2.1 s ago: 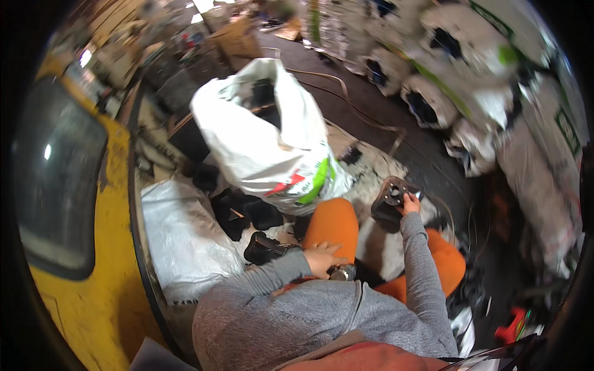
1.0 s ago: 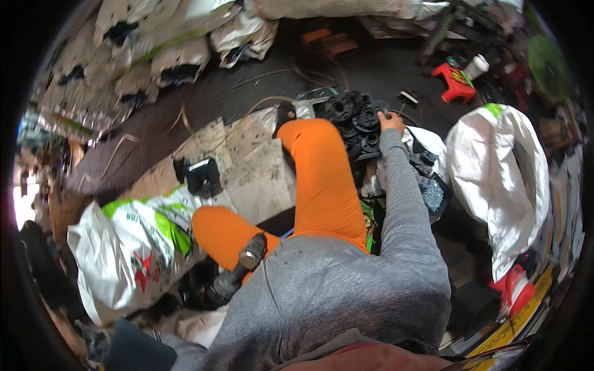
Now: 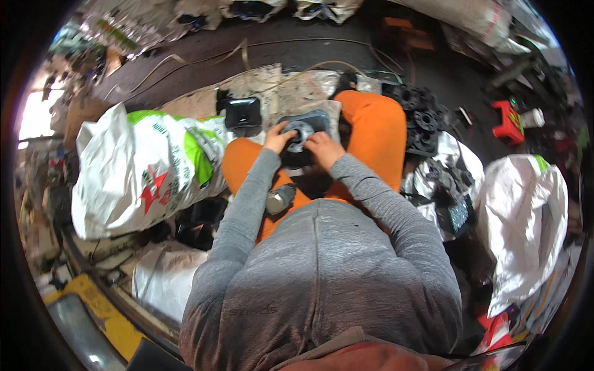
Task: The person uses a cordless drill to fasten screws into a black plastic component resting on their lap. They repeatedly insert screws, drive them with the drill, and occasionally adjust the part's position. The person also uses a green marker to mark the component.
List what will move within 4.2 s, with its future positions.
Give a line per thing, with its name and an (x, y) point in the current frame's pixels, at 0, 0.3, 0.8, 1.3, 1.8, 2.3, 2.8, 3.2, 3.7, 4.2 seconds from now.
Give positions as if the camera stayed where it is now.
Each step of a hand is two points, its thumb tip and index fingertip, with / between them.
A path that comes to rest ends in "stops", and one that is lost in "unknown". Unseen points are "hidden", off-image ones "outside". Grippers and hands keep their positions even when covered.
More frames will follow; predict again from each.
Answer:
gray cordless drill: (279, 199) (279, 199) (279, 199) (279, 199) (281, 202) (278, 199) (248, 185) (256, 192) (262, 189) (251, 169)
handful of small silver screws: hidden hidden hidden hidden (462, 214) (461, 214) (441, 177) (319, 160) (312, 165) (319, 169)
left hand: (291, 131)/(286, 123) (294, 133)/(288, 122) (263, 131)/(251, 125) (242, 175)/(236, 160) (259, 218)/(264, 192) (263, 207)/(265, 187) (257, 208)/(253, 187) (267, 206)/(264, 182) (266, 205)/(264, 172) (259, 191)/(256, 171)
right hand: (311, 158)/(303, 148) (412, 169)/(415, 162) (449, 203)/(459, 196) (456, 209)/(459, 206) (468, 213)/(465, 210) (468, 208)/(467, 205) (449, 169)/(444, 165) (317, 141)/(310, 147) (307, 147)/(302, 152) (312, 148)/(303, 153)

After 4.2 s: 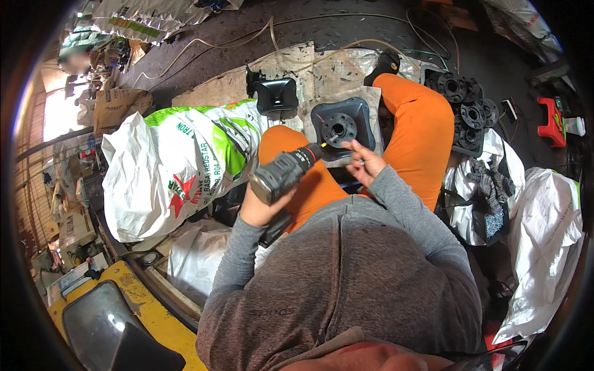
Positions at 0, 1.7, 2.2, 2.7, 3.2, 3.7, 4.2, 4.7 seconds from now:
gray cordless drill: (282, 173) (307, 119) (310, 116) (297, 139) (309, 174) (300, 175) (296, 193) (287, 162)
handful of small silver screws: (358, 162) hidden hidden hidden (363, 148) (358, 156) (341, 169) hidden
left hand: (292, 190)/(290, 168) (297, 142)/(294, 127) (302, 139)/(300, 122) (300, 160)/(296, 143) (312, 190)/(310, 168) (301, 196)/(300, 172) (296, 209)/(298, 174) (293, 184)/(289, 157)
right hand: (353, 140)/(343, 143) (342, 127)/(345, 133) (342, 130)/(347, 137) (354, 122)/(355, 121) (362, 136)/(349, 129) (354, 143)/(344, 141) (339, 160)/(335, 161) (358, 137)/(352, 140)

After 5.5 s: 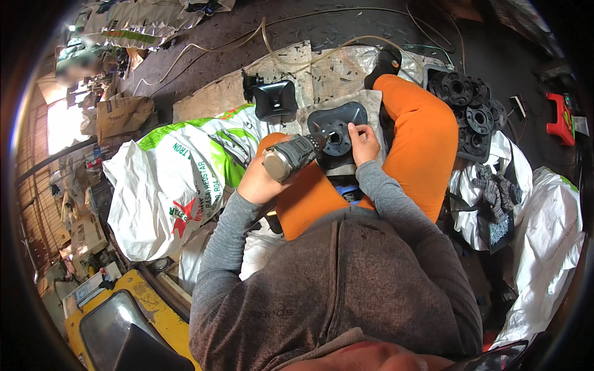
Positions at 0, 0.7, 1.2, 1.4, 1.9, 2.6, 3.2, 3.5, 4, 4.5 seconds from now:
gray cordless drill: (291, 157) (299, 145) (314, 137) (316, 133) (320, 136) (309, 181) (310, 197) (307, 196) (307, 164) (318, 159)
handful of small silver screws: hidden hidden hidden hidden hidden (367, 157) (362, 159) (354, 161) hidden hidden
left hand: (297, 176)/(295, 140) (303, 166)/(302, 143) (308, 159)/(316, 122) (309, 153)/(321, 117) (312, 151)/(323, 120) (315, 204)/(317, 174) (316, 212)/(317, 176) (308, 209)/(313, 175) (307, 183)/(306, 163) (313, 179)/(315, 157)
right hand: (350, 126)/(354, 133) (349, 125)/(352, 132) (348, 124)/(351, 132) (348, 124)/(351, 133) (346, 125)/(350, 135) (369, 144)/(366, 137) (365, 147)/(366, 142) (359, 148)/(352, 142) (347, 133)/(348, 136) (344, 136)/(346, 142)

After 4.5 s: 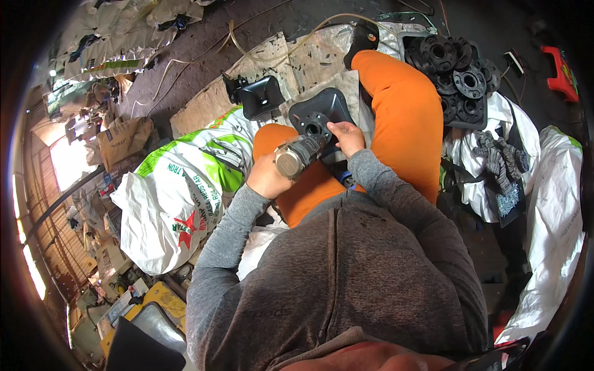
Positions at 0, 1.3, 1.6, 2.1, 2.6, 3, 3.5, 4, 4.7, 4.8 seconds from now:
gray cordless drill: (298, 156) (283, 203) (278, 204) (275, 207) (268, 200) (269, 173) (276, 162) (282, 162) (283, 194) (303, 205)
handful of small silver screws: hidden (340, 152) (336, 154) (330, 156) (327, 156) hidden hidden hidden hidden hidden
left hand: (296, 176)/(295, 154) (296, 214)/(291, 190) (293, 214)/(287, 190) (284, 214)/(280, 186) (279, 211)/(274, 189) (280, 187)/(272, 168) (281, 181)/(278, 164) (281, 183)/(281, 161) (285, 205)/(287, 190) (294, 211)/(296, 198)
right hand: (327, 124)/(331, 130) (343, 141)/(336, 133) (338, 143)/(330, 137) (331, 145)/(320, 140) (332, 149)/(321, 137) (329, 116)/(333, 119) (324, 120)/(329, 126) (323, 124)/(329, 130) (322, 113)/(325, 114) (338, 121)/(331, 121)

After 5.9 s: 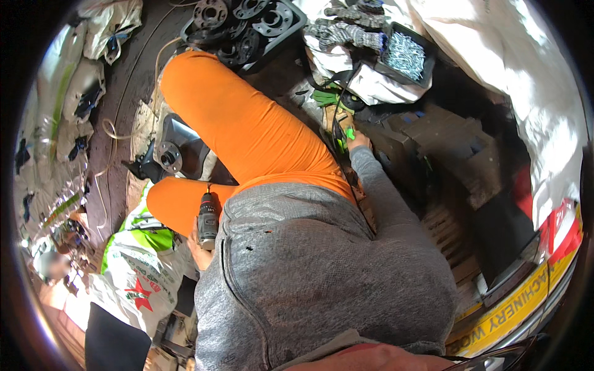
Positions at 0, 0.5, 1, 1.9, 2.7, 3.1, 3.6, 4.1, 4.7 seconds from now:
black square plastic horn: (180, 148) (180, 148) (180, 148) (148, 191) (174, 109) (173, 112) (177, 107) (178, 112) (180, 114)
black round plastic flange: (168, 158) (168, 158) (168, 158) (143, 178) (160, 120) (160, 130) (164, 127) (164, 129) (170, 129)
green utility knife: (350, 134) (350, 138) (176, 202) (130, 240) (121, 217) (130, 207) (135, 204) (135, 207) (141, 196)
left hand: (214, 237)/(192, 217) (192, 231)/(179, 211) (208, 182)/(172, 148) (134, 212)/(136, 192) (140, 187)/(136, 166) (146, 179)/(145, 162) (148, 175)/(150, 158) (149, 175)/(146, 158) (162, 170)/(149, 154)
right hand: (346, 134)/(352, 133) (350, 138)/(357, 137) (227, 152)/(222, 140) (125, 159)/(126, 142) (180, 133)/(180, 117) (182, 138)/(178, 134) (188, 136)/(185, 133) (186, 139)/(183, 133) (190, 137)/(188, 129)

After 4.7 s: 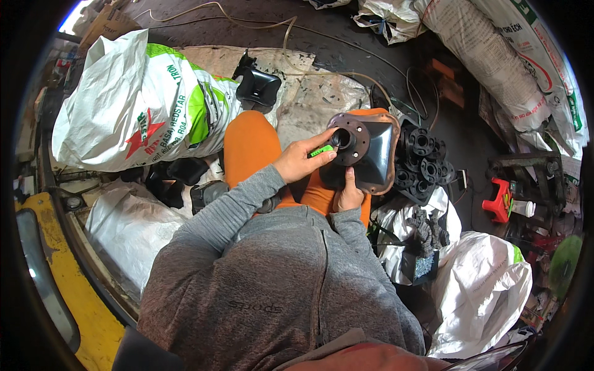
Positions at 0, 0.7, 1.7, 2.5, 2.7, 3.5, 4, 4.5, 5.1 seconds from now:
black square plastic horn: (362, 151) (356, 163) (340, 183) (352, 165) (339, 145) (282, 100) (275, 94) stops
black round plastic flange: (346, 141) (340, 160) (328, 188) (343, 159) (343, 134) (298, 91) hidden hidden hidden
green utility knife: (321, 151) (313, 160) (316, 151) (322, 88) (271, 146) (235, 84) (229, 83) (402, 220) (351, 249)
left hand: (330, 157)/(332, 131) (321, 171)/(335, 145) (319, 182)/(349, 181) (334, 106)/(346, 69) (291, 134)/(291, 129) (258, 89)/(254, 91) (238, 68)/(237, 72) (348, 179)/(363, 154) (385, 338)/(398, 330)
right hand: (350, 168)/(350, 160) (355, 178)/(361, 163) (347, 176)/(341, 172) (368, 154)/(360, 146) (364, 132)/(352, 127) (392, 129)/(390, 121) (362, 228)/(374, 221) (382, 221)/(388, 218) (340, 251)/(347, 255)

